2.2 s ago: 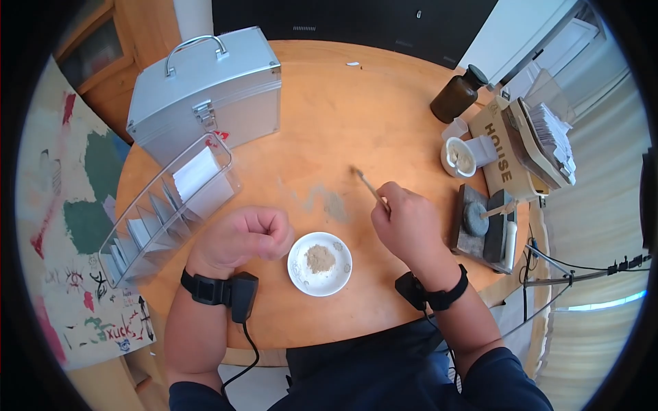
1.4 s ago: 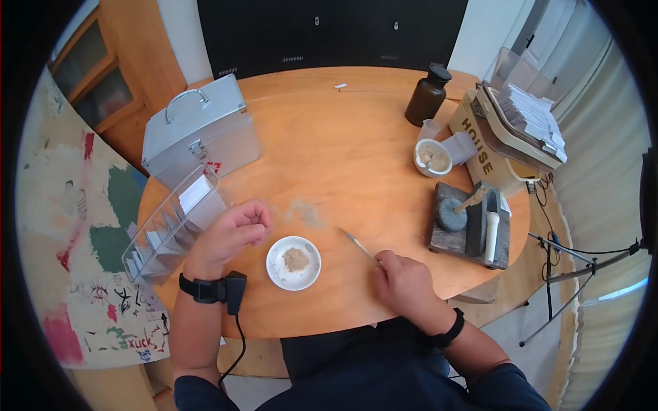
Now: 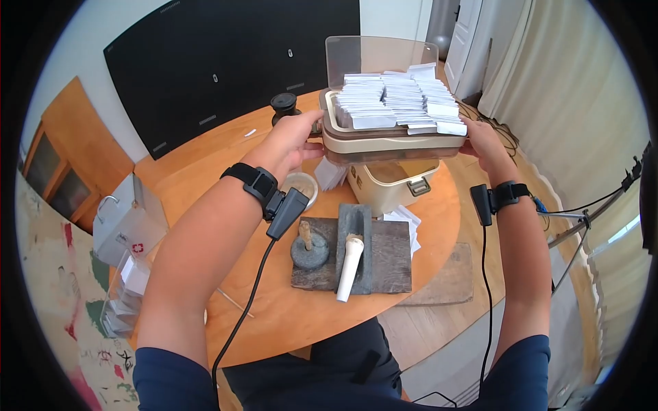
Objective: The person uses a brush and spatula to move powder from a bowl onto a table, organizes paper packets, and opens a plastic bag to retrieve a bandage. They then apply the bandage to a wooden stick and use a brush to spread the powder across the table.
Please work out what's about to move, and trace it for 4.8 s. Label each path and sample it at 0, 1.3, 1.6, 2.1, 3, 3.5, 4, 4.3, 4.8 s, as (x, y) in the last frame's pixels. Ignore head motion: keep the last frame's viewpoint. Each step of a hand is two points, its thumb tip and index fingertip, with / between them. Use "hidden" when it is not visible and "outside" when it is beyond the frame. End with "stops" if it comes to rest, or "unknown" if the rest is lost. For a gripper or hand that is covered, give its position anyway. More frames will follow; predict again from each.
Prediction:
beige lidded tray of paper packets: (393, 115) (194, 176) (202, 180) (209, 182) (209, 187) (212, 187) (210, 188) stops
translucent brown plastic tray: (393, 152) (204, 211) (212, 210) (218, 209) (218, 216) stops
left hand: (324, 112)/(323, 121) (149, 203)/(159, 201) (161, 204)/(170, 203) (171, 199)/(180, 199) (173, 204)/(180, 201) (174, 206)/(179, 205) (171, 216)/(175, 210) (171, 219)/(177, 214) (162, 183)/(170, 184)
right hand: (461, 115)/(454, 127) (249, 147)/(257, 154) (251, 153)/(258, 160) (259, 162)/(262, 169) (267, 169)/(273, 172) (263, 163)/(269, 169) (261, 168)/(268, 171) (261, 168)/(264, 170) (256, 166)/(259, 166)

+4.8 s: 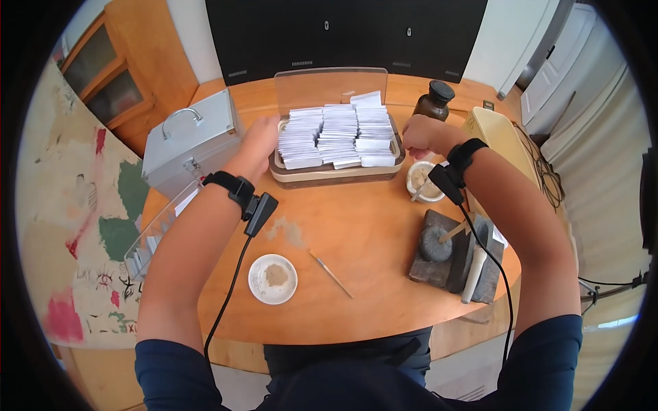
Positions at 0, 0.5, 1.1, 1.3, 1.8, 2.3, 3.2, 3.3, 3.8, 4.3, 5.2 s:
left hand: (278, 116)/(282, 120) (279, 70)/(284, 79) (268, 114)/(273, 115) (269, 146)/(274, 141) (292, 148)/(289, 117) (278, 142)/(279, 142) (273, 120)/(283, 128) (275, 120)/(286, 127) (274, 121)/(283, 129) (276, 139)/(282, 138) (256, 160)/(261, 155)
right hand: (403, 143)/(401, 142) (412, 110)/(406, 105) (399, 114)/(393, 109) (395, 134)/(392, 128) (385, 133)/(379, 108) (404, 121)/(401, 119) (397, 122)/(400, 129) (396, 130)/(399, 139) (399, 130)/(393, 137) (401, 135)/(390, 138) (402, 144)/(394, 147)

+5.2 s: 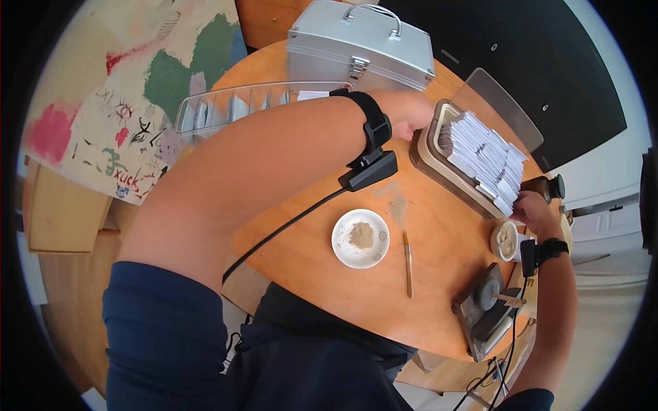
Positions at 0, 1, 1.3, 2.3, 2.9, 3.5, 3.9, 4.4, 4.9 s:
beige lidded tray of paper packets: (477, 162) (478, 160) (476, 158) (477, 155) (485, 146) (519, 118) (495, 42) (402, 8) (391, 13)
left hand: (430, 123)/(428, 120) (428, 140)/(431, 142) (425, 140)/(430, 137) (443, 124)/(440, 127) (446, 118)/(443, 117) (474, 70)/(469, 73) outside outside outside/(308, 2)
right hand: (514, 202)/(507, 198) (515, 206)/(509, 199) (513, 206)/(509, 202) (513, 196)/(508, 194) (518, 191)/(514, 192) (560, 181)/(552, 174) (554, 107)/(547, 108) (482, 46)/(479, 56) (462, 41)/(459, 52)

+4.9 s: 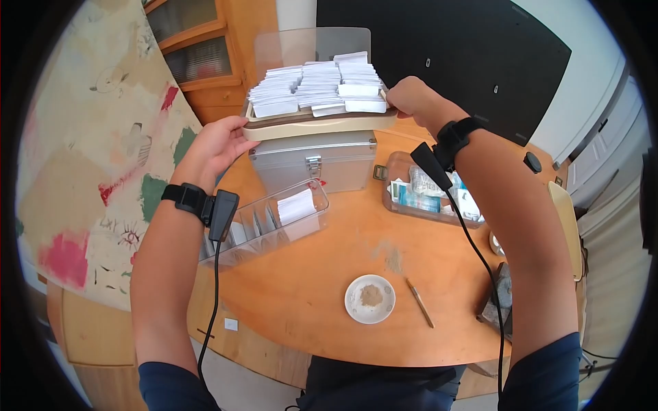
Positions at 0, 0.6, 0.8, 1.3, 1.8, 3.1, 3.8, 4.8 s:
beige lidded tray of paper packets: (319, 99) (314, 102) (323, 103) (510, 116) (585, 224) (572, 235) stops
clear bag of white cotton: (427, 182) (427, 182) (427, 182) (427, 182) (427, 182) (427, 182) (435, 181) (415, 161)
left hand: (242, 117)/(250, 119) (239, 121)/(247, 123) (239, 118)/(250, 121) (447, 100)/(445, 107) (571, 222)/(566, 220) (441, 187)/(434, 179) (433, 194)/(434, 173) (422, 164)/(420, 161)
right hand: (384, 95)/(386, 104) (375, 98)/(385, 105) (393, 105)/(398, 107) (566, 143)/(563, 154) (607, 251)/(603, 248) (571, 318)/(578, 298) (479, 249)/(479, 243) (475, 254)/(476, 248)

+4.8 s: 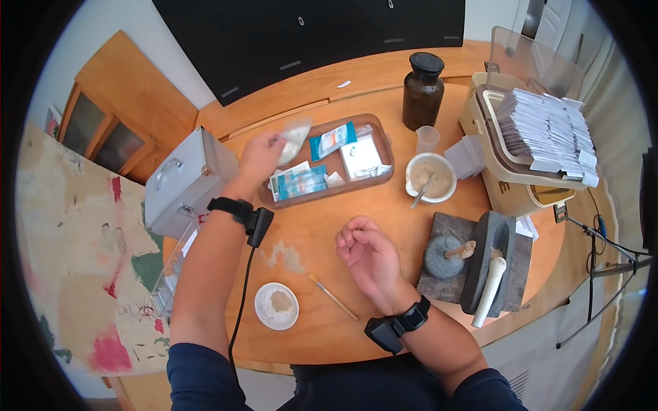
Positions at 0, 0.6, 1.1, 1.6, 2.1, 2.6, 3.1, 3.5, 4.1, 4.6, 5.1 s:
clear bag of white cotton: (292, 142) (325, 205) (319, 217) (320, 220) (312, 219) (315, 218) (310, 232) (315, 239) (314, 242) (322, 229) (314, 238)
teal and white packet with orange label: (333, 141) (333, 141) (333, 141) (333, 141) (333, 141) (333, 141) (333, 141) (333, 141) (336, 132) (283, 153) (282, 209)
left hand: (285, 147)/(286, 143) (308, 204)/(318, 195) (307, 217)/(312, 198) (305, 218)/(314, 199) (310, 220)/(307, 202) (304, 217)/(305, 202) (293, 222)/(297, 212) (288, 176)/(289, 170) (329, 142)/(328, 133) (284, 156)/(292, 151) (268, 205)/(281, 195)
right hand: (357, 233)/(354, 226) (348, 223)/(340, 219) (347, 225)/(337, 224) (348, 224)/(338, 222) (345, 227)/(335, 224) (345, 227)/(336, 223) (333, 235)/(327, 235) (336, 241)/(328, 236) (340, 241)/(332, 235) (342, 237)/(336, 232) (337, 240)/(331, 231)

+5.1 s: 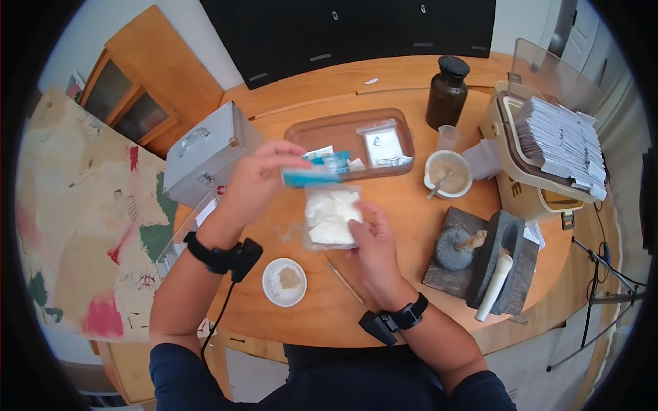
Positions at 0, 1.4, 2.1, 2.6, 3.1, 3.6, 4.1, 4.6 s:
clear bag of white cotton: (332, 216) (320, 227) (319, 226) (320, 225) (320, 226) (322, 225) (322, 226) (336, 217)
teal and white packet with orange label: (311, 177) (324, 228) (323, 228) (324, 226) (324, 228) (328, 227) (329, 228) (343, 217)
teal and clear packet: (325, 163) (310, 134) (306, 131) (326, 139) (335, 144) stops
green and white bandage packet: hidden (317, 168) (317, 168) (317, 168) (311, 154) (312, 148) (313, 128) (307, 151)
left hand: (295, 176)/(308, 167) (301, 140)/(303, 134) (297, 135)/(299, 126) (310, 176)/(309, 151) (300, 155)/(300, 151) (280, 146)/(288, 144) (289, 141)/(293, 136) (296, 143)/(301, 134)
right hand: (354, 220)/(350, 211) (337, 230)/(335, 222) (338, 229)/(335, 223) (339, 229)/(337, 221) (338, 230)/(335, 222) (340, 227)/(337, 222) (340, 227)/(337, 222) (354, 220)/(349, 211)

